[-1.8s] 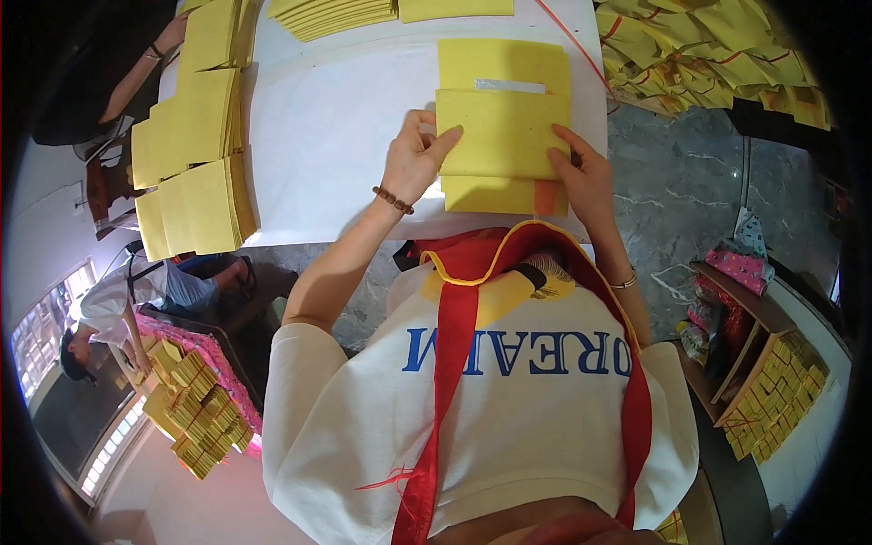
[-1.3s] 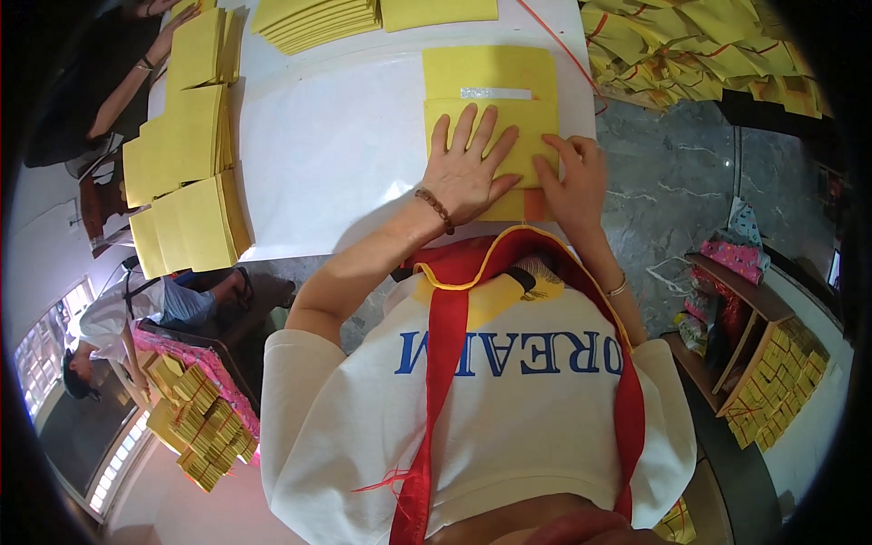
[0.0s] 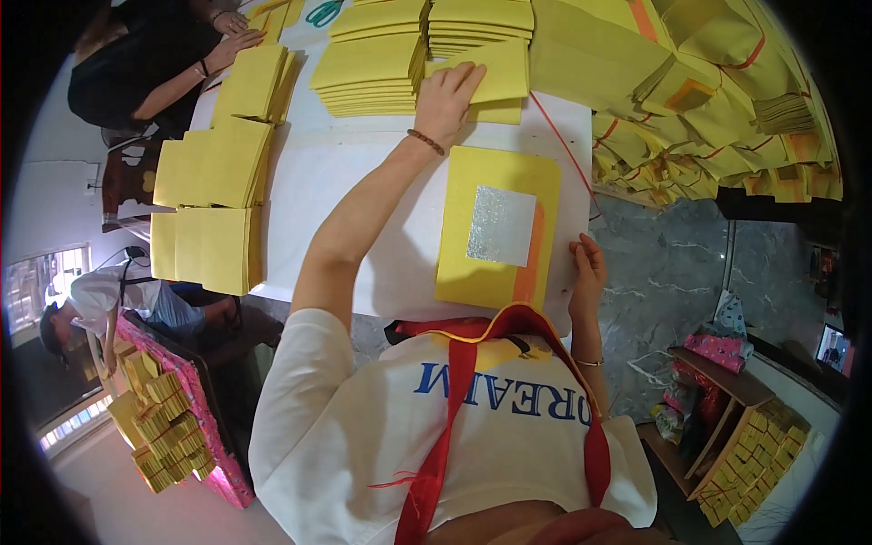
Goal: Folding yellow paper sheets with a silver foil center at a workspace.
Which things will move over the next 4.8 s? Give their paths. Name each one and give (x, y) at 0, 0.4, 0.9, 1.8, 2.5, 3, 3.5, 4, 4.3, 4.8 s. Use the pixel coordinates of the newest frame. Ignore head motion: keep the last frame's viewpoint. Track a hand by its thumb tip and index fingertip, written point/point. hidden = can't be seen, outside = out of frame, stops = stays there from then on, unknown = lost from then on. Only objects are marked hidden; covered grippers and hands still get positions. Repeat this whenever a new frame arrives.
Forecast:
yellow paper sheet with silver foil: (482, 74) (478, 90) (476, 93) (474, 155) stops
left hand: (467, 102)/(485, 73) (471, 111)/(492, 89) (482, 121)/(491, 93) (469, 257)/(472, 226) (447, 230)/(434, 198) (479, 303)/(496, 260) (475, 301)/(484, 245) (503, 306)/(522, 258) (503, 307)/(521, 261) (498, 304)/(515, 260)
right hand: (582, 247)/(580, 236) (584, 250)/(584, 239) (581, 244)/(579, 232) (574, 237)/(581, 211) (568, 229)/(556, 200) (571, 255)/(555, 236) (579, 242)/(563, 218) (494, 140)/(507, 142) (509, 150)/(512, 142) (532, 262)/(531, 252)

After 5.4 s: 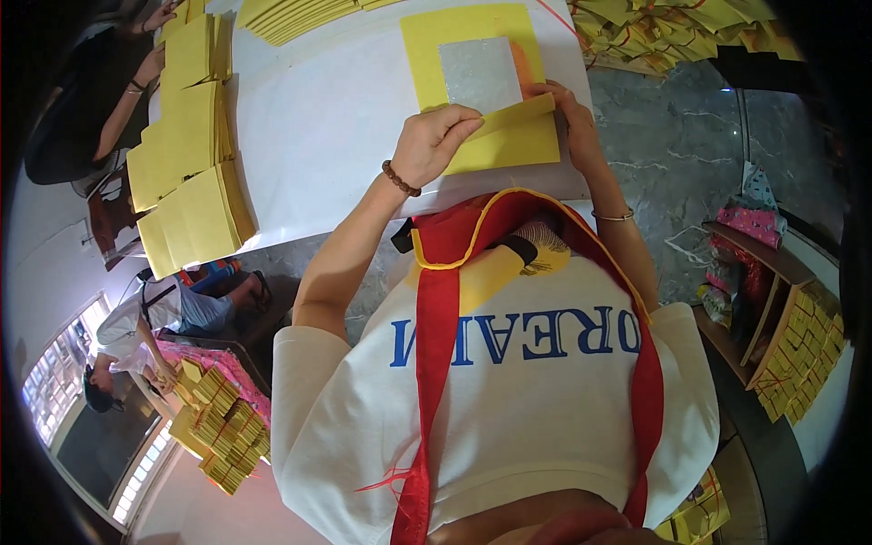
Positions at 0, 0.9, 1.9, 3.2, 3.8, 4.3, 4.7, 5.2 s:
yellow paper sheet with silver foil: (481, 84) (480, 83) (482, 82) (486, 89) (487, 111) (485, 84) stops
left hand: (476, 126)/(475, 122) (486, 166)/(498, 133) (480, 153)/(490, 135) (451, 120)/(444, 91) (439, 155)/(449, 136) (440, 103)/(434, 96) (440, 101)/(408, 64) (447, 90)/(413, 47)
right hand: (562, 92)/(531, 97) (542, 113)/(528, 101) (544, 110)/(531, 98) (542, 95)/(531, 85) (551, 154)/(539, 140) (543, 107)/(539, 92) (538, 107)/(538, 91) (533, 104)/(536, 89)

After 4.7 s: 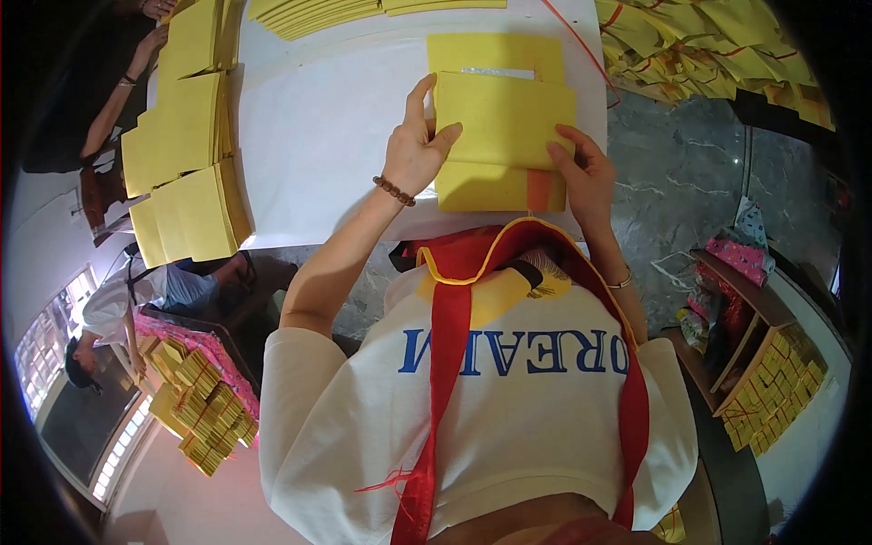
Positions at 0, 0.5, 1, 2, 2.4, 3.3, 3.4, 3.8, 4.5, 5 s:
yellow paper sheet with silver foil: (504, 121) (508, 120) (511, 119) (504, 119) outside outside outside outside stops
left hand: (455, 129)/(428, 83) (465, 122)/(437, 71) (521, 147)/(517, 96) (485, 150)/(508, 116) outside (432, 6)/outside (432, 4)/outside (416, 92)/(407, 74) (420, 121)/(418, 99) (452, 176)/(425, 123)
right hand: (552, 148)/(555, 130) (549, 144)/(553, 128) (537, 143)/(556, 110) (636, 111)/(615, 81) (619, 122)/(606, 102) (605, 120)/(600, 103) (602, 120)/(598, 103) (577, 121)/(577, 101) (570, 115)/(564, 91) (589, 125)/(570, 94)

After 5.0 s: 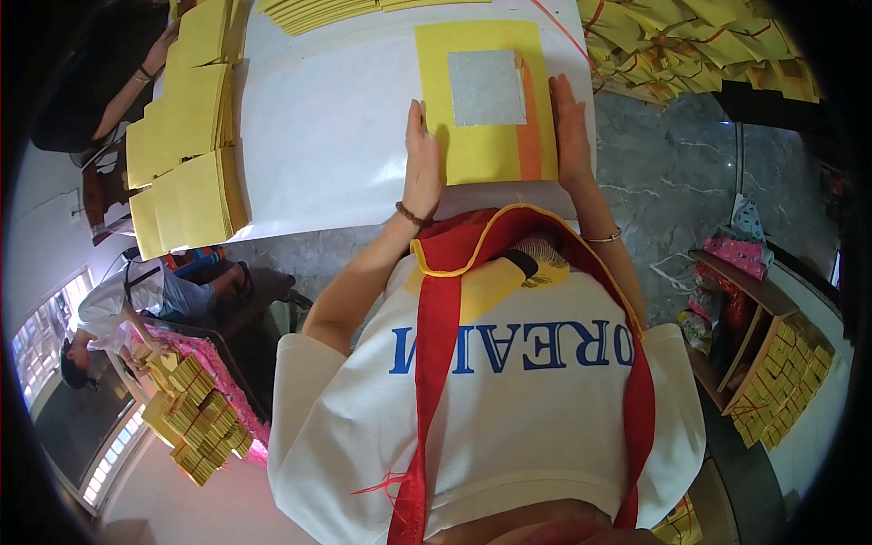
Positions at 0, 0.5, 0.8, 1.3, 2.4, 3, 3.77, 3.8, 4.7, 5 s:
yellow paper sheet with silver foil: (488, 95) (488, 95) (487, 94) (488, 92) (493, 108) (495, 112) (494, 95) (493, 94) (489, 95) (486, 97)
left hand: (446, 151)/(420, 106) (480, 190)/(493, 138) (483, 179)/(492, 155) (483, 154)/(478, 152) (459, 155)/(465, 130) (438, 144)/(461, 130) (450, 101)/(434, 105) (449, 101)/(433, 104) (508, 123)/(507, 81) (487, 125)/(494, 82)
right hand: (577, 101)/(557, 78) (564, 118)/(538, 106) (552, 121)/(529, 126) (555, 117)/(535, 131) (536, 132)/(529, 111) (545, 146)/(539, 124) (536, 117)/(541, 89) (535, 115)/(540, 87) (528, 108)/(540, 80) (474, 128)/(476, 82)

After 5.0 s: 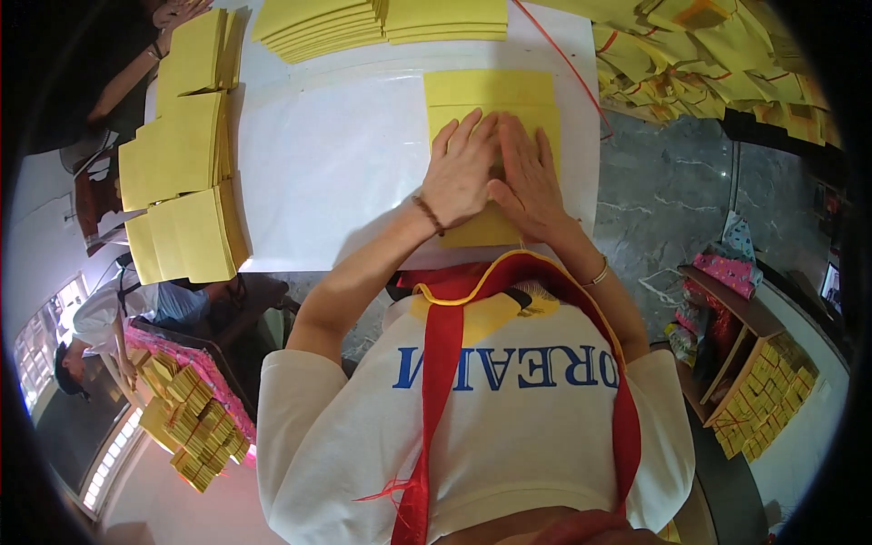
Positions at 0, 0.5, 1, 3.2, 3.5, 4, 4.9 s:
yellow paper sheet with silver foil: (493, 147) (493, 143) (497, 40) (445, 12) stops
left hand: (492, 173)/(503, 130) (474, 191)/(488, 160) (447, 77)/(479, 36) (403, 144)/(395, 113) (443, 156)/(420, 120) (444, 161)/(426, 121) (478, 227)/(489, 209)
right hand: (480, 182)/(485, 134) (528, 148)/(542, 98) (625, 132)/(620, 108) (567, 147)/(555, 123) (568, 147)/(548, 122) (554, 154)/(556, 121) (546, 171)/(543, 150)

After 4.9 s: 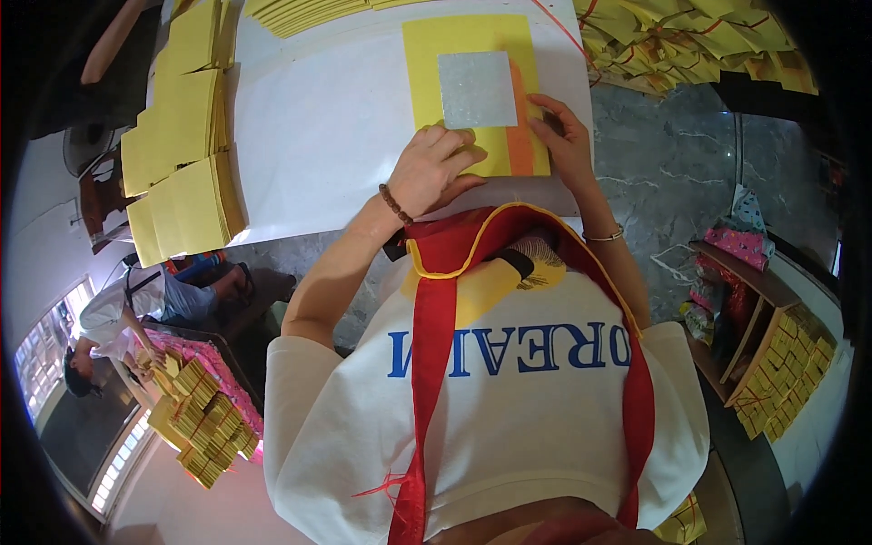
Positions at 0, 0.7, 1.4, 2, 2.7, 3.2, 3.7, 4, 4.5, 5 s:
yellow paper sheet with silver foil: (477, 93) (476, 89) (476, 90) (477, 91) (490, 119) (485, 107) stops
left hand: (472, 175)/(481, 153) (470, 146)/(467, 143) (467, 143)/(465, 139) (464, 139)/(460, 136) (427, 144)/(437, 117) (440, 130)/(437, 131) (438, 116)/(425, 105) (440, 106)/(414, 83) (498, 136)/(497, 96) (476, 155)/(482, 117)
right hand: (537, 118)/(532, 98) (544, 108)/(533, 95) (551, 111)/(534, 98) (532, 129)/(529, 111) (561, 145)/(550, 131) (539, 118)/(538, 102) (533, 110)/(534, 89) (531, 109)/(533, 90) (500, 130)/(505, 93) (495, 135)/(496, 100)

